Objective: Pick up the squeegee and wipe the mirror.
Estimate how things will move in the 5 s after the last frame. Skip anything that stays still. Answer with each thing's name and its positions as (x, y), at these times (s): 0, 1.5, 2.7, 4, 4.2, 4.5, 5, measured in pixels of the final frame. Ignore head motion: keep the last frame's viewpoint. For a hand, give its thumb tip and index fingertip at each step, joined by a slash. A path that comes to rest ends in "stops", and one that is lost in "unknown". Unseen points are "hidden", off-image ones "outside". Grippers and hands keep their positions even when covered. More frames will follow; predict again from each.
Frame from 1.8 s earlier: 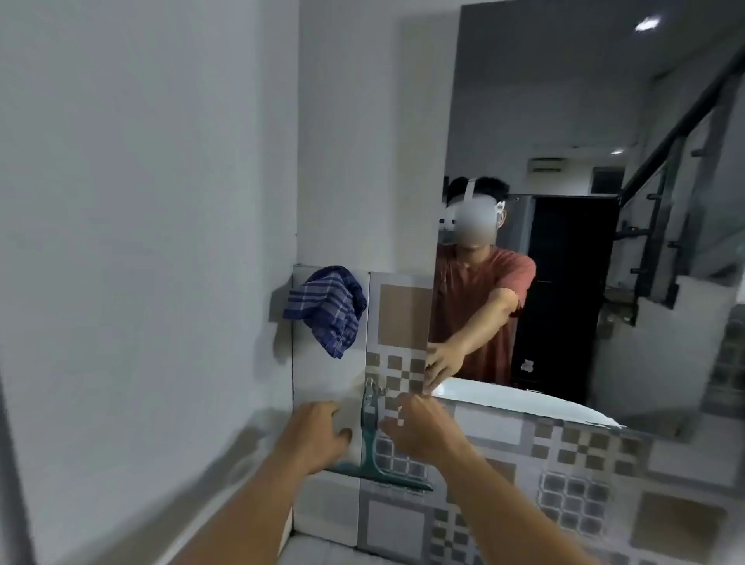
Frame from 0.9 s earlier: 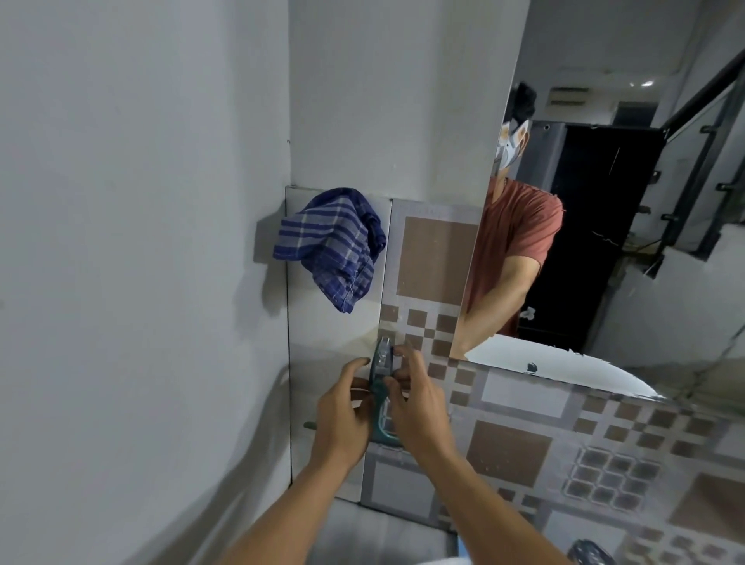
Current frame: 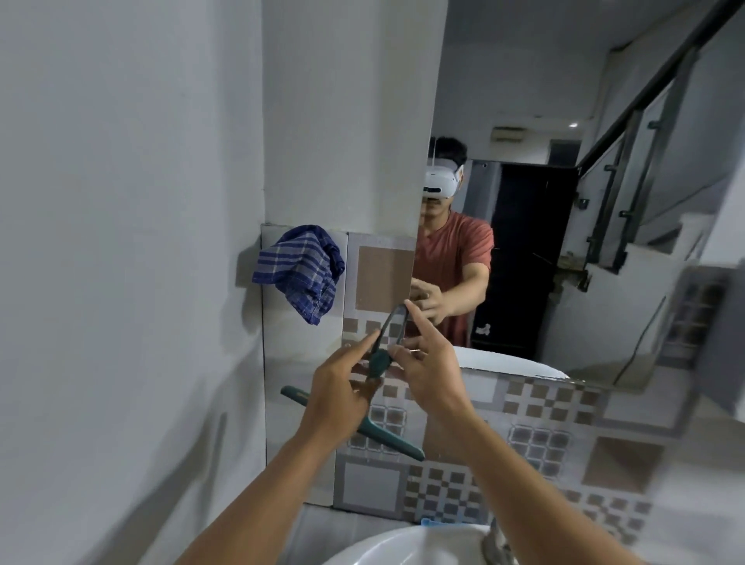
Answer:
teal squeegee: (370, 384) (510, 92) (655, 23) (675, 145) (669, 141) (613, 155) (506, 203)
left hand: (379, 380)/(377, 329) (487, 275)/(493, 257) (462, 278)/(485, 227) (470, 195)/(469, 154) (474, 175)/(476, 137) (475, 104)/(486, 73) (463, 84)/(478, 70)
right hand: (390, 349)/(406, 297) (560, 113)/(551, 59) (713, 65)/(712, 16) (652, 193)/(691, 154) (627, 192)/(679, 147) (549, 194)/(610, 162) (473, 258)/(507, 211)

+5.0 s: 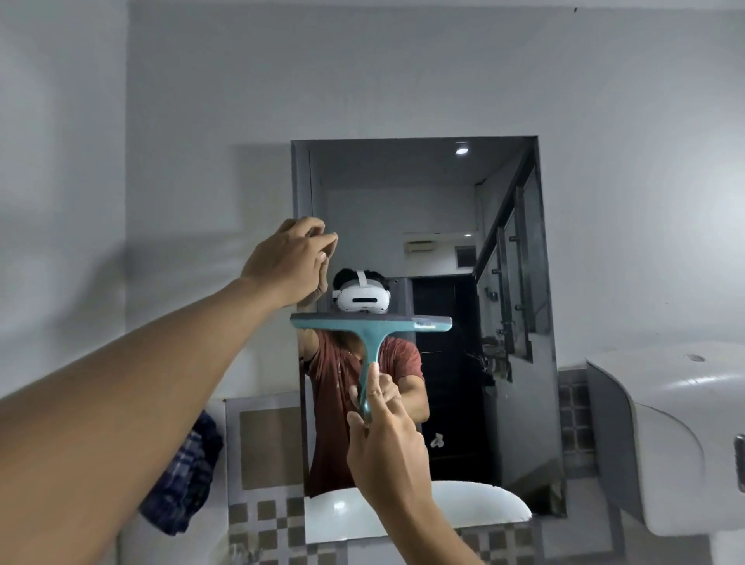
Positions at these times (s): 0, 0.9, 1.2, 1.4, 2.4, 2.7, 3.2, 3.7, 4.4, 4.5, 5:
teal squeegee: (372, 350) (430, 354) (479, 337) (490, 353) (408, 410) (380, 431) (438, 418) (492, 415) (520, 464) (520, 463) (502, 501)
left hand: (316, 251)/(330, 237) (353, 284)/(354, 233) (353, 287)/(354, 234) (348, 294)/(348, 242) (351, 287)/(351, 238) (347, 293)/(347, 246) (348, 344)/(350, 298) (349, 350)/(348, 299) stops
right hand: (354, 411)/(376, 356) (491, 382)/(458, 346) (530, 380)/(505, 335) (520, 405)/(509, 357) (371, 452)/(415, 414) (377, 485)/(389, 427) (501, 454)/(460, 406) (543, 455)/(515, 400) (535, 523)/(544, 472) (532, 523)/(542, 469) (482, 561)/(514, 503)

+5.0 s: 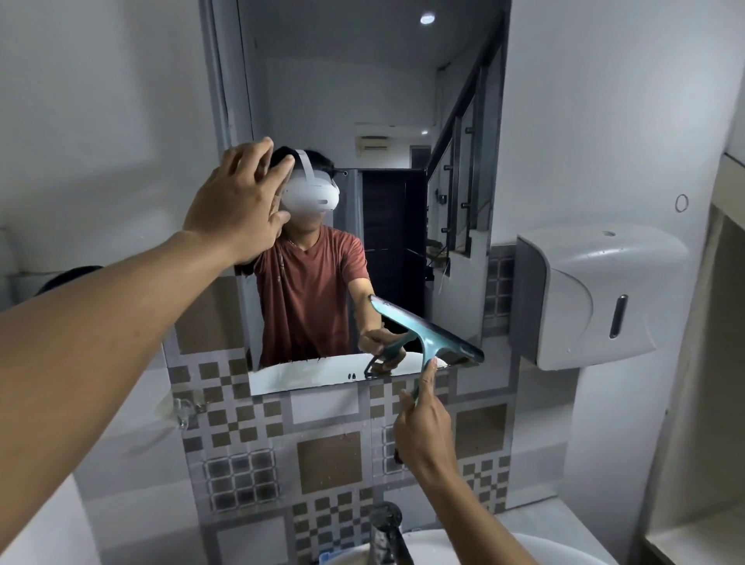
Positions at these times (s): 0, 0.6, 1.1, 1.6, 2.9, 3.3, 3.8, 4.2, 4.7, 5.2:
teal squeegee: (428, 352) (329, 377) (315, 402) (319, 413) (346, 446) (340, 456) (276, 524) (181, 542) (157, 477) (181, 475)
left hand: (283, 217)/(283, 156) (280, 241)/(277, 171) (281, 239)/(279, 171) (287, 255)/(278, 198) (303, 353)/(313, 323) (349, 445)/(361, 430) (302, 477)/(306, 466) (206, 472)/(202, 404) (171, 442)/(164, 385) (178, 447)/(186, 424)
right hand: (408, 395)/(439, 352) (291, 415)/(336, 376) (309, 457)/(331, 403) (319, 467)/(339, 411) (348, 462)/(353, 439) (381, 464)/(379, 426) (321, 399)/(322, 378) (215, 431)/(211, 387) (197, 420)/(178, 372) (202, 439)/(185, 396)

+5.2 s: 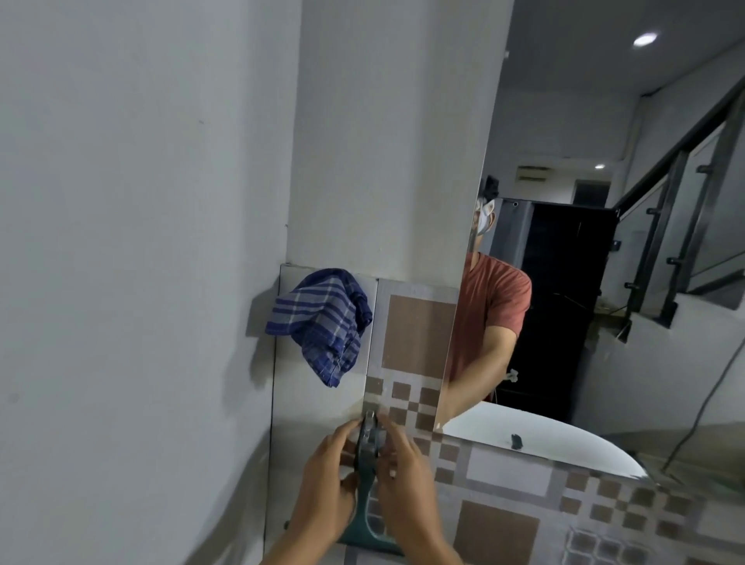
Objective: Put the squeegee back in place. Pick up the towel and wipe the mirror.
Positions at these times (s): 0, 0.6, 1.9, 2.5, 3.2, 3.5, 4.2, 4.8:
blue plaid towel: (325, 322) (325, 322) (353, 328) (481, 342) (652, 189) (639, 102) (640, 69) (637, 29)
left hand: (356, 459)/(366, 437) (335, 473)/(348, 431) (328, 295)/(332, 272) (474, 295)/(460, 292) (661, 99)/(651, 109) (704, 26)/(697, 23) (525, 103)/(522, 67) (562, 208)/(554, 145)
right hand: (378, 459)/(374, 411) (392, 452)/(382, 412) (380, 284)/(372, 282) (534, 283)/(526, 271) outside (676, 99)/(713, 48) (609, 86)/(643, 24) (595, 4)/outside

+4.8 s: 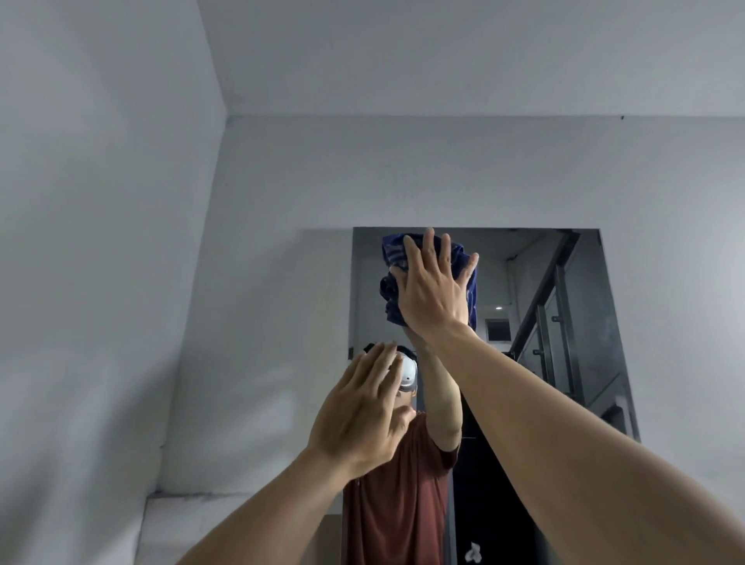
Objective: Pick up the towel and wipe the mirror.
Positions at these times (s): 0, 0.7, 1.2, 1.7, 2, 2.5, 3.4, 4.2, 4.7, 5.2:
blue plaid towel: (428, 280) (446, 267) (568, 288) (435, 302) (407, 360) (552, 349) (450, 425) (525, 443) (393, 509) (599, 460)
left hand: (412, 406)/(397, 353) (417, 427)/(403, 370) (415, 426)/(405, 368) (408, 499)/(394, 438) (409, 502)/(394, 437) (403, 498)/(392, 439) (392, 548)/(382, 484) (397, 381)/(398, 336) (399, 379)/(401, 334) (421, 414)/(421, 361)
right hand: (399, 265)/(411, 236) (419, 253)/(424, 226) (557, 263)/(574, 253) (404, 290)/(413, 261) (380, 371)/(367, 336) (534, 337)/(536, 306) (417, 432)/(401, 396) (491, 424)/(514, 396) (365, 528)/(356, 479) (576, 445)/(591, 414)

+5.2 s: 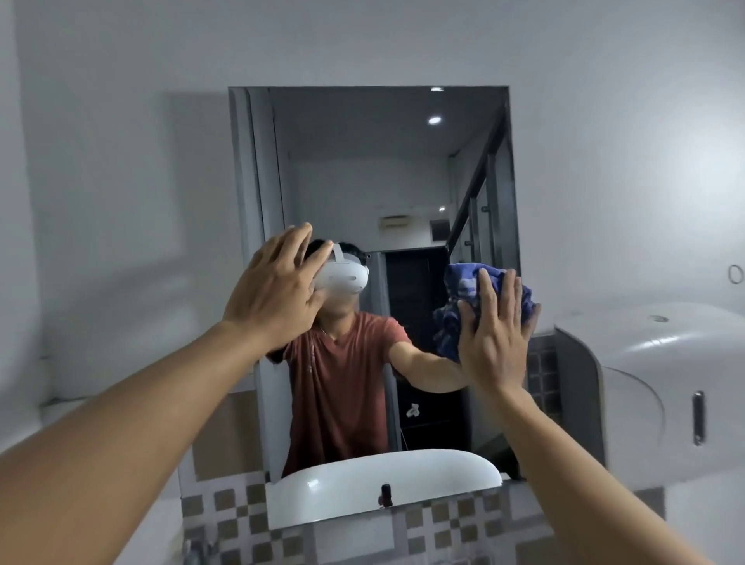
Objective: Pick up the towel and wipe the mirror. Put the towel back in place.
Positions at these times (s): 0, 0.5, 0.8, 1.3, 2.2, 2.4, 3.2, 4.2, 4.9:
blue plaid towel: (485, 312) (335, 388) (332, 436) (488, 404) (315, 504) (292, 534) outside (88, 432) (103, 453)
left hand: (324, 292)/(322, 240) (309, 296)/(305, 239) (303, 308)/(299, 256) (301, 312)/(297, 261) (290, 329)/(291, 284) (289, 337)/(292, 292) (156, 531)/(153, 526) (58, 384)/(72, 357) (81, 405)/(76, 378)
right hand: (467, 302)/(484, 275) (303, 391)/(311, 348) (302, 451)/(294, 409) (474, 399)/(496, 368) (281, 522)/(276, 473) (264, 562)/(236, 534) (226, 504)/(201, 455) (133, 387)/(115, 360) (130, 415)/(134, 422)

